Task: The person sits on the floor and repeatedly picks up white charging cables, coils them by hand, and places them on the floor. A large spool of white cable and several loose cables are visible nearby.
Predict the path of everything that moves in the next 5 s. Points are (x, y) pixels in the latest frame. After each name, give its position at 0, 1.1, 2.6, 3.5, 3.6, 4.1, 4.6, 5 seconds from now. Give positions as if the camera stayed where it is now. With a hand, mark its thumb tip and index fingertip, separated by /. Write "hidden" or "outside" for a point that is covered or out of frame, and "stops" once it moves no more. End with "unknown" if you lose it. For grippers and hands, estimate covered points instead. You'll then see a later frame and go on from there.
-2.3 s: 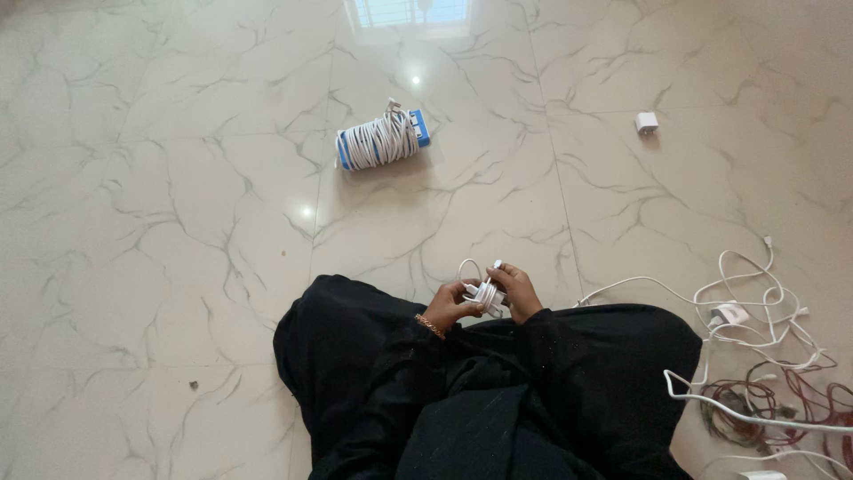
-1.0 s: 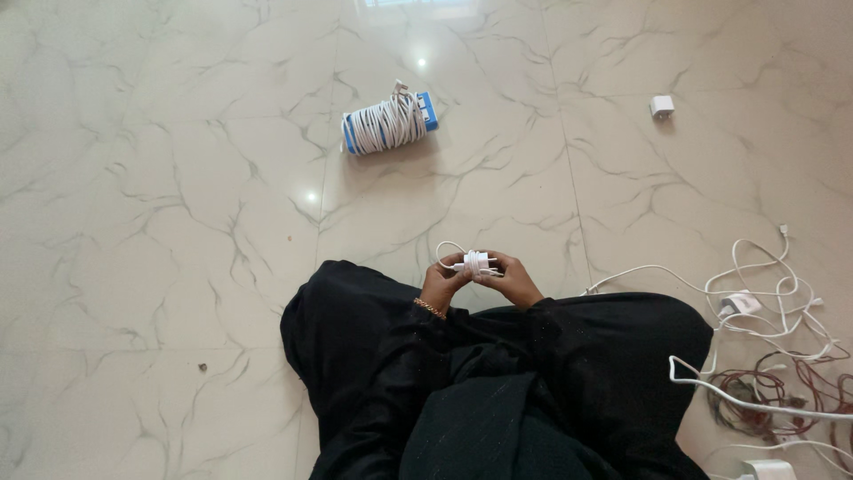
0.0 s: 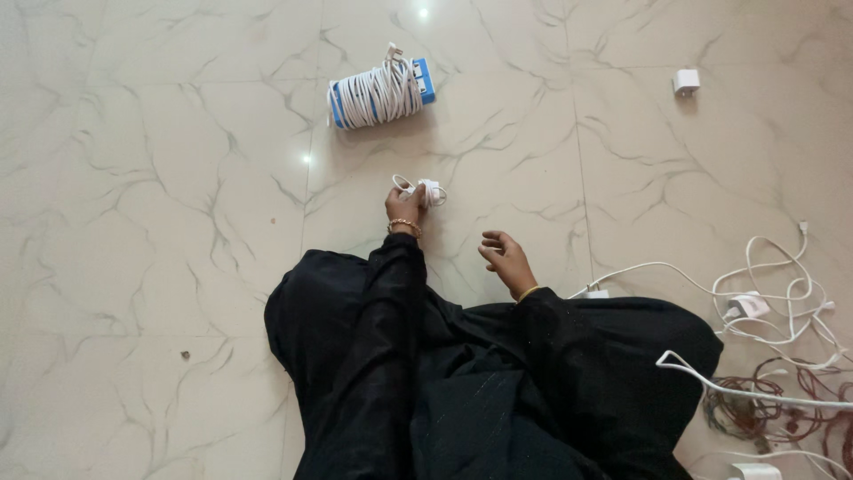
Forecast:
white charger with long cable: (748, 305) (748, 305) (773, 312) outside outside (838, 350) (691, 313) (572, 282)
left hand: (423, 184)/(410, 182) (407, 187)/(384, 179) (390, 267)/(384, 255) (389, 259)/(382, 247) (389, 261)/(381, 247) (391, 266)/(383, 253) (398, 264)/(391, 250) (459, 294)/(461, 273)
right hand: (482, 248)/(484, 236) (463, 269)/(465, 258) (789, 303)/(798, 305) (836, 384)/outside (835, 388)/outside (834, 373)/outside outside (574, 305)/(568, 262)

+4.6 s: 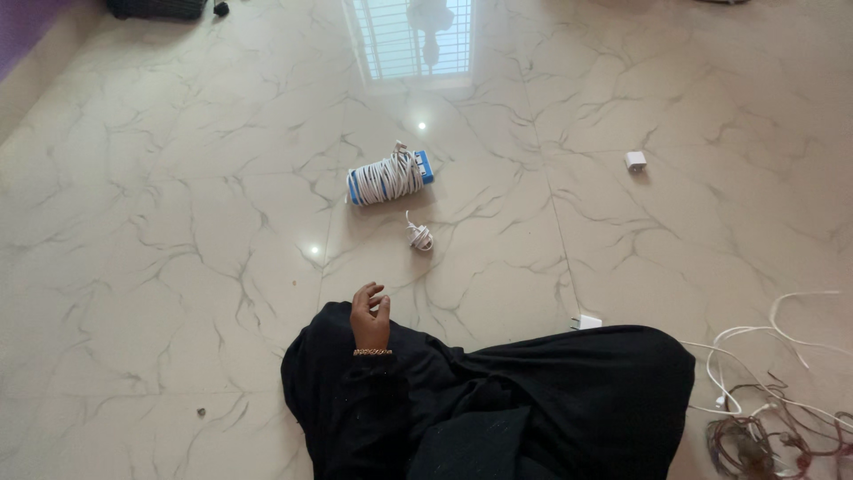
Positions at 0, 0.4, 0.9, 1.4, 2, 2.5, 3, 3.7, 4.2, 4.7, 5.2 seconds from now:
white charger with long cable: (625, 315) (522, 291) (439, 306) (446, 323) (421, 310) (468, 347) (429, 304) (463, 372) (459, 338) (454, 322) (460, 344)
left hand: (386, 297)/(381, 287) (438, 321)/(440, 305) (442, 315)/(444, 294) (453, 330)/(450, 312) (433, 328)/(441, 315) (474, 356)/(485, 333) (418, 295)/(417, 282) (471, 368)/(489, 353) (455, 324)/(474, 300) (448, 308)/(473, 284) (470, 316)/(477, 323)
right hand: (792, 385)/(824, 353) (526, 310)/(517, 275) (471, 309)/(469, 266) (457, 329)/(458, 327) (581, 219)/(585, 215) (491, 289)/(479, 283) (491, 302)/(484, 295) (550, 266)/(549, 261) (472, 302)/(460, 308) (481, 295)/(477, 275) (472, 306)/(466, 293)

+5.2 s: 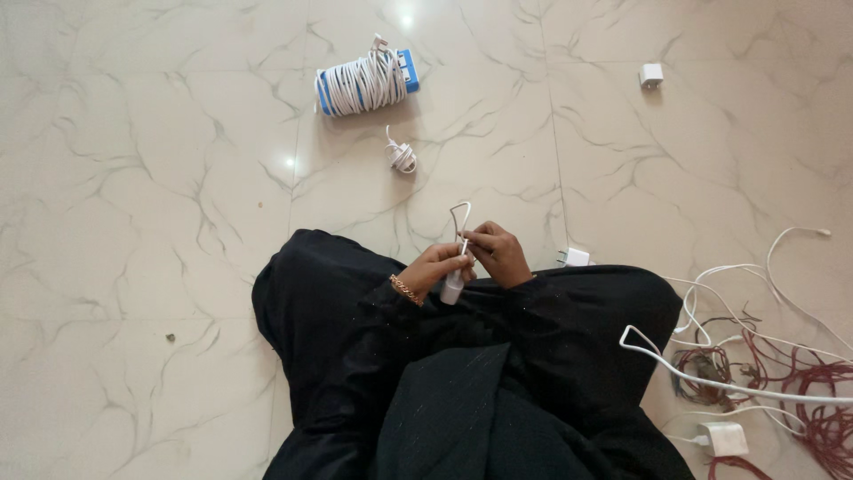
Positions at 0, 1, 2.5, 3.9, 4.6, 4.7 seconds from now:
white charger with long cable: (453, 285) (416, 268) (438, 300) (507, 276) (465, 318) (465, 319)
left hand: (465, 256)/(472, 263) (421, 228)/(427, 239) (435, 251)/(446, 260) (501, 285)/(511, 283) (485, 255)/(492, 260) (488, 253)/(493, 255)
right hand: (468, 245)/(462, 231) (515, 227)/(524, 200) (491, 287)/(478, 286) (532, 253)/(526, 251) (498, 245)/(495, 241) (506, 247)/(505, 244)

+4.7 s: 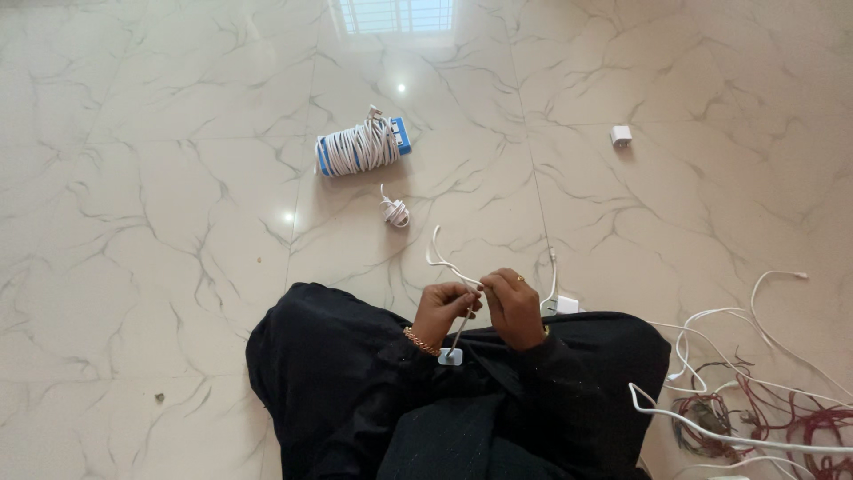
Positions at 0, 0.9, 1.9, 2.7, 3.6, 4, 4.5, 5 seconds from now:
white charger with long cable: (450, 356) (420, 273) (458, 321) (451, 311) (455, 318) (447, 298) (439, 286) (433, 290)
left hand: (472, 293)/(477, 295) (424, 270)/(412, 269) (461, 335)/(465, 305) (455, 321)/(457, 296) (460, 328)/(458, 305) (445, 303)/(447, 289) (438, 290)/(435, 279) (432, 293)/(431, 283)
right hand: (486, 285)/(484, 283) (652, 205)/(653, 204) (545, 250)/(530, 267) (459, 293)/(452, 276) (491, 293)/(482, 280) (474, 278)/(470, 273) (456, 286)/(450, 281) (437, 300)/(438, 292)

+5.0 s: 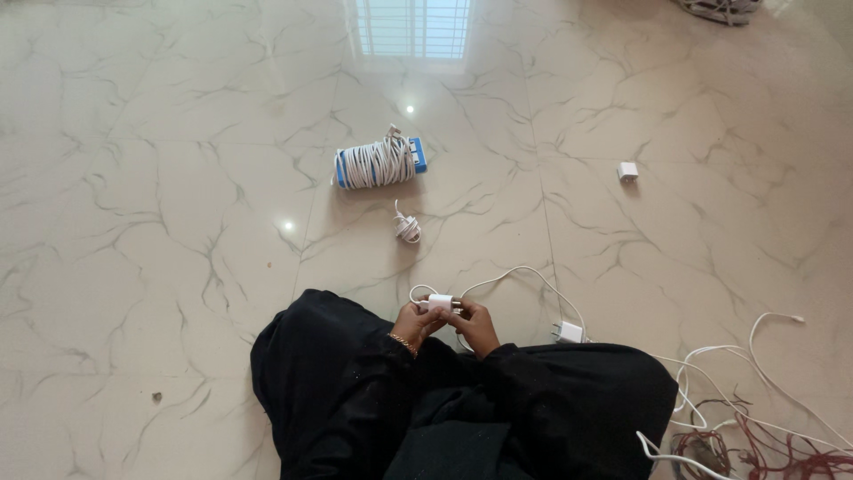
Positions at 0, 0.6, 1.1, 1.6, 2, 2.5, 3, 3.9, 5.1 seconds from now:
left hand: (439, 306)/(438, 297) (432, 299)/(426, 288) (438, 298)/(425, 280) (442, 300)/(431, 280) (429, 297)/(417, 273) (440, 305)/(434, 286) (447, 307)/(436, 291) (429, 303)/(433, 285) (450, 313)/(446, 295)
right hand: (444, 313)/(445, 306) (450, 318)/(445, 301) (443, 332)/(437, 306) (453, 327)/(441, 309) (465, 316)/(462, 310) (466, 315)/(463, 307) (443, 342)/(441, 331) (491, 311)/(491, 309) (466, 311)/(463, 300)

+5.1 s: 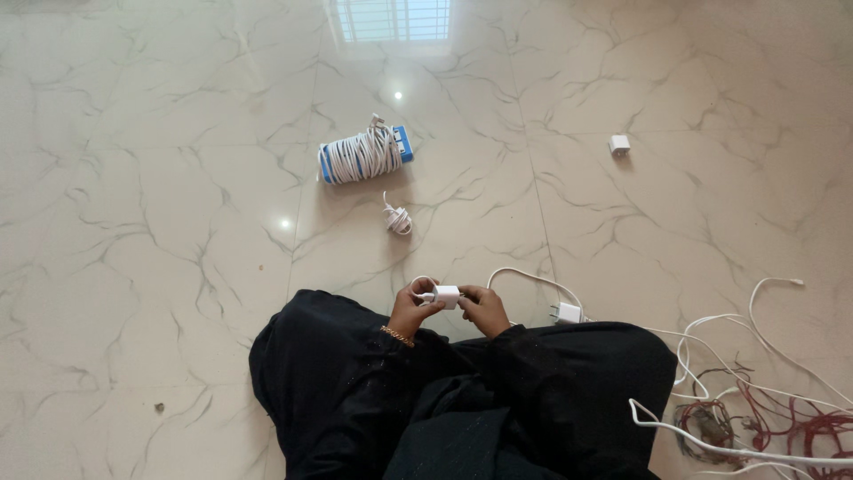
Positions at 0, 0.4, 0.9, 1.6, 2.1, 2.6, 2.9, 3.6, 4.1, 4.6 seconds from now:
white charger with long cable: (446, 296) (436, 283) (441, 286) (452, 313) (432, 287) (403, 269) (443, 289) (461, 314) (383, 263) (358, 256)
left hand: (443, 303)/(438, 285) (434, 293)/(426, 281) (441, 297)/(428, 284) (445, 321)/(445, 300) (428, 294)/(421, 281) (401, 277)/(389, 270) (441, 299)/(431, 280) (449, 323)/(451, 304) (379, 271)/(370, 264) (355, 265)/(346, 259)
right hand: (460, 300)/(456, 289) (465, 284)/(444, 298) (458, 330)/(447, 313) (456, 289)/(450, 293) (439, 315)/(431, 300) (432, 329)/(427, 307) (476, 307)/(471, 301) (466, 291)/(460, 292) (489, 275)/(483, 267) (579, 293)/(576, 285)

